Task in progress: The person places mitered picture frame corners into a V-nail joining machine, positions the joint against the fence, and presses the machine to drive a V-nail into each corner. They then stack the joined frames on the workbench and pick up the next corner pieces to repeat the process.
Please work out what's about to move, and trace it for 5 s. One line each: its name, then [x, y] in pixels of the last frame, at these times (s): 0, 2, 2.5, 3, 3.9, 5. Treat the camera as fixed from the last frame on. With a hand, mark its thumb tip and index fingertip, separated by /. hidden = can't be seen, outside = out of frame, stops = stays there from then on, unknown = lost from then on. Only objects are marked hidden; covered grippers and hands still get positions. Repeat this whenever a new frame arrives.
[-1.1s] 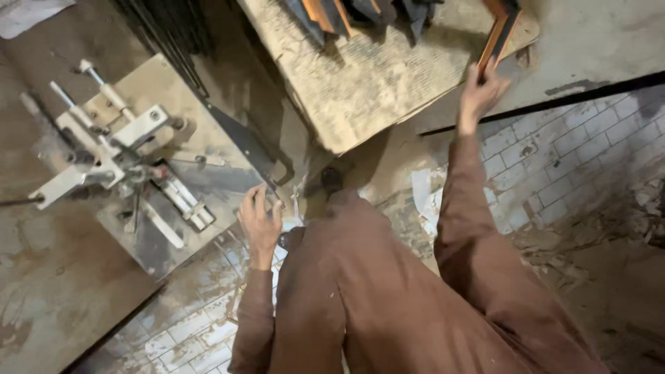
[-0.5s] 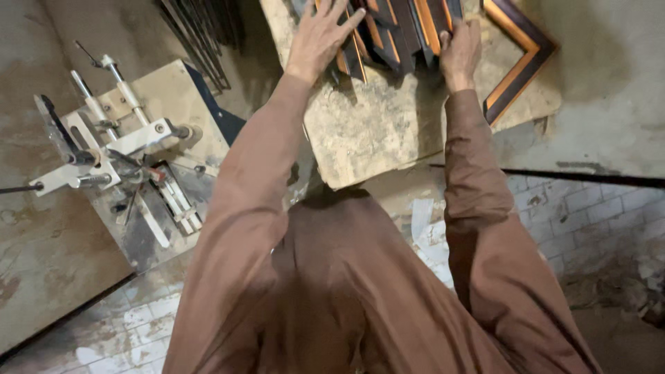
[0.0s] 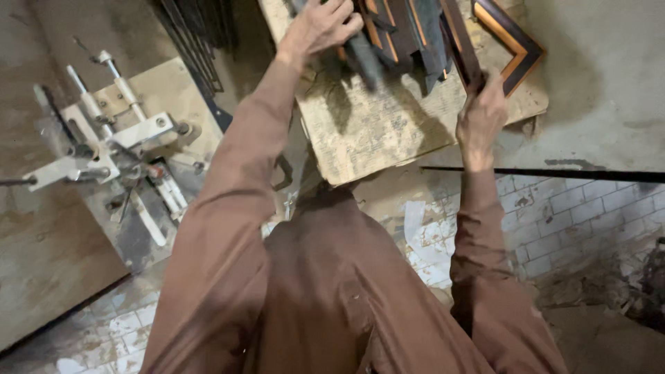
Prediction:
black and orange mitered frame strip: hidden [146, 190] [143, 192] [153, 210] [159, 196] [162, 197]
black and orange mitered frame strip: [462, 47] [195, 165] [189, 169] [199, 185] [202, 172] [210, 171]
right hand: [477, 79]/[489, 66] [179, 168]/[174, 140] [171, 171]/[172, 145] [191, 186]/[186, 166] [201, 183]/[200, 162] [211, 185]/[208, 163]

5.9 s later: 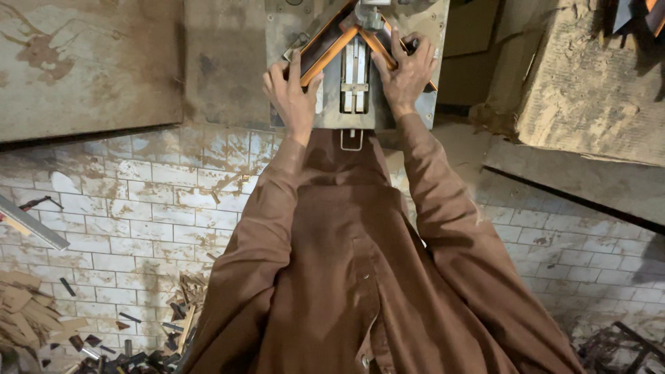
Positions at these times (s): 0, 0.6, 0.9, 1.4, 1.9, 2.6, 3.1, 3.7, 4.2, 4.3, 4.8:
black and orange mitered frame strip: [325, 50] [324, 50] [325, 49] [328, 47] [395, 125] outside outside outside outside outside hidden
black and orange mitered frame strip: [389, 50] [388, 51] [388, 52] [389, 47] [441, 129] outside outside outside outside outside hidden
black and orange mitered frame strip: hidden hidden hidden hidden hidden hidden hidden outside outside [545, 37] [340, 98]
black and orange mitered frame strip: hidden hidden hidden hidden hidden hidden outside outside outside [541, 112] [402, 65]
left hand: [324, 74]/[297, 46] [321, 76]/[298, 48] [322, 81]/[298, 55] [320, 76]/[299, 44] [365, 160]/[354, 129] [441, 126]/[446, 99] [610, 65]/[656, 17] [526, 76]/[550, 36] [609, 84]/outside [572, 106]/[619, 90] [311, 118]/[314, 99]
right hand: [368, 50]/[392, 23] [369, 57]/[389, 31] [369, 56]/[392, 31] [368, 53]/[396, 19] [431, 153]/[458, 137] outside outside outside outside [543, 116]/[562, 76] [416, 107]/[430, 77]

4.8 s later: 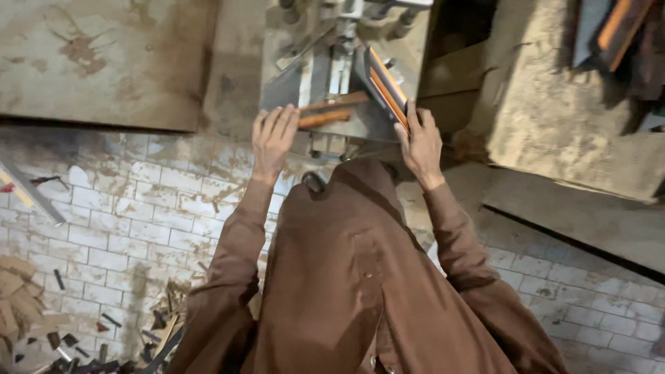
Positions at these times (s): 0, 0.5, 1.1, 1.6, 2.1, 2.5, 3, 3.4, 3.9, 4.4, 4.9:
black and orange mitered frame strip: [324, 111] [312, 62] [307, 62] [308, 76] [312, 77] [312, 76] [312, 77] [300, 70] [312, 59] stops
black and orange mitered frame strip: [386, 88] [376, 81] [363, 67] [364, 81] [365, 83] [365, 84] [365, 78] [357, 71] [365, 59] [365, 70] [370, 70]
left hand: [297, 127]/[300, 109] [310, 77]/[314, 48] [327, 70]/[314, 37] [325, 92]/[310, 61] [326, 95]/[312, 67] [324, 100]/[311, 83] [327, 88]/[317, 66] [325, 83]/[315, 57] [330, 61]/[320, 43] [307, 87]/[287, 70] [309, 88]/[289, 70]
right hand: [397, 128]/[411, 102] [376, 110]/[395, 85] [355, 68]/[381, 45] [355, 92]/[379, 73] [358, 96]/[381, 79] [356, 99]/[377, 82] [364, 92]/[383, 78] [357, 82]/[378, 64] [355, 65]/[375, 45] [357, 77]/[380, 57] [359, 81]/[379, 63]

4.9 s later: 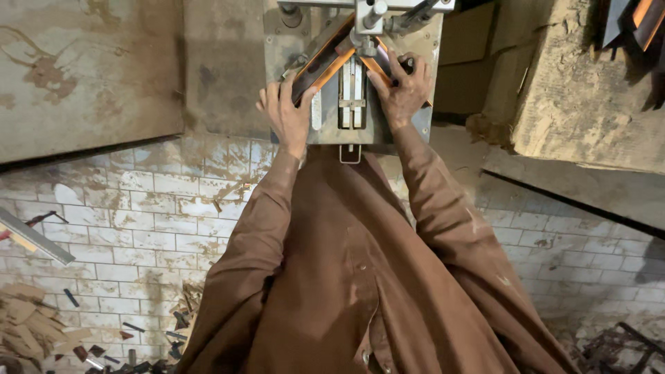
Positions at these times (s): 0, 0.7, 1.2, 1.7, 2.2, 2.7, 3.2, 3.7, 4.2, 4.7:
black and orange mitered frame strip: [324, 65] [327, 64] [333, 87] outside outside outside outside stops
black and orange mitered frame strip: [386, 65] [386, 65] [381, 77] [620, 158] outside outside stops
black and orange mitered frame strip: hidden hidden hidden hidden hidden hidden hidden outside outside [532, 102]
black and orange mitered frame strip: hidden hidden hidden hidden hidden hidden hidden outside outside [519, 126]
left hand: [317, 90]/[294, 73] [314, 86]/[289, 78] [311, 115]/[288, 91] [400, 143]/[390, 110] [399, 118]/[394, 88] [390, 119]/[381, 91] [391, 123]/[381, 94] [485, 88]/[493, 50] [467, 99]/[473, 61] [531, 115]/[584, 109]
right hand: [369, 74]/[390, 52] [364, 73]/[383, 52] [370, 93]/[397, 72] [575, 162]/[608, 164] outside [658, 120]/outside unknown

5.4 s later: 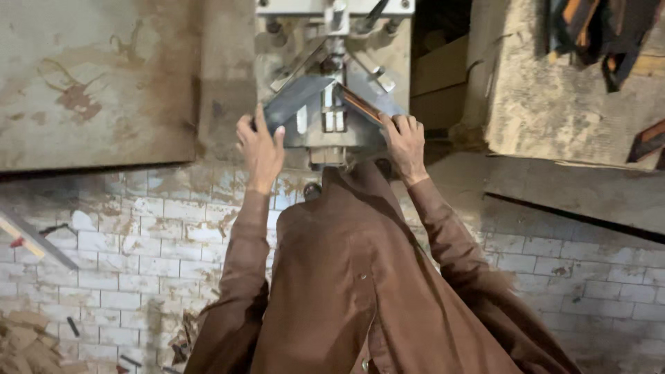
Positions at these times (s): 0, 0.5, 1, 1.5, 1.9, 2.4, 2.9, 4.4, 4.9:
black and orange mitered frame strip: [296, 101] [308, 101] [312, 103] [312, 112] [310, 104] [293, 97] [302, 82] [313, 98] [313, 97]
black and orange mitered frame strip: [369, 106] [366, 112] [370, 112] [374, 114] [373, 113] [374, 112] [373, 88] [361, 97] [361, 95]
left hand: [283, 134]/[264, 110] [298, 137]/[286, 112] [294, 129]/[283, 105] [294, 147]/[284, 115] [285, 133]/[283, 113] [267, 110]/[260, 107] [286, 113]/[292, 93] [319, 105]/[305, 77] [321, 105]/[302, 85]
right hand: [383, 131]/[383, 110] [373, 146]/[382, 125] [375, 145]/[388, 121] [379, 149]/[390, 126] [379, 147]/[391, 125] [379, 146]/[390, 124] [376, 124]/[385, 104] [349, 104]/[366, 82] [349, 105]/[369, 82]

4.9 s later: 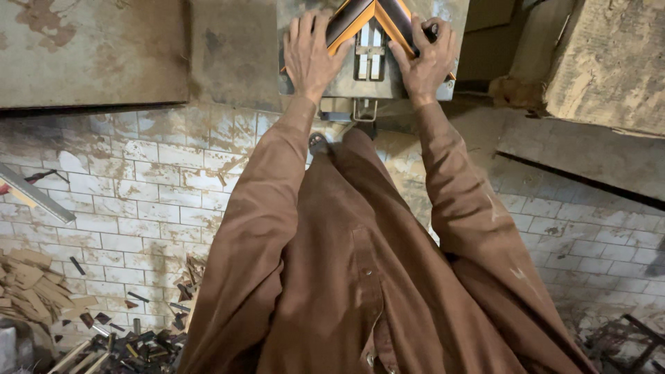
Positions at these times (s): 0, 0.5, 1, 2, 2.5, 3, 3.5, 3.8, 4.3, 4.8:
black and orange mitered frame strip: [344, 28] [344, 26] [343, 27] [344, 26] [345, 7] [334, 13] stops
black and orange mitered frame strip: [402, 29] [400, 28] [401, 30] [402, 31] [408, 12] [407, 10] [406, 7] [406, 12] stops
left hand: [353, 40]/[333, 10] [349, 44]/[330, 24] [350, 48]/[330, 28] [348, 52]/[329, 19] [343, 31]/outside [324, 47]/[298, 11] [333, 48]/[311, 11] [331, 54]/[309, 16] stops
right hand: [385, 42]/[415, 12] [385, 43]/[414, 17] [389, 50]/[411, 23] [392, 55]/[416, 24] [393, 30]/outside [391, 20]/outside [393, 24]/outside stops

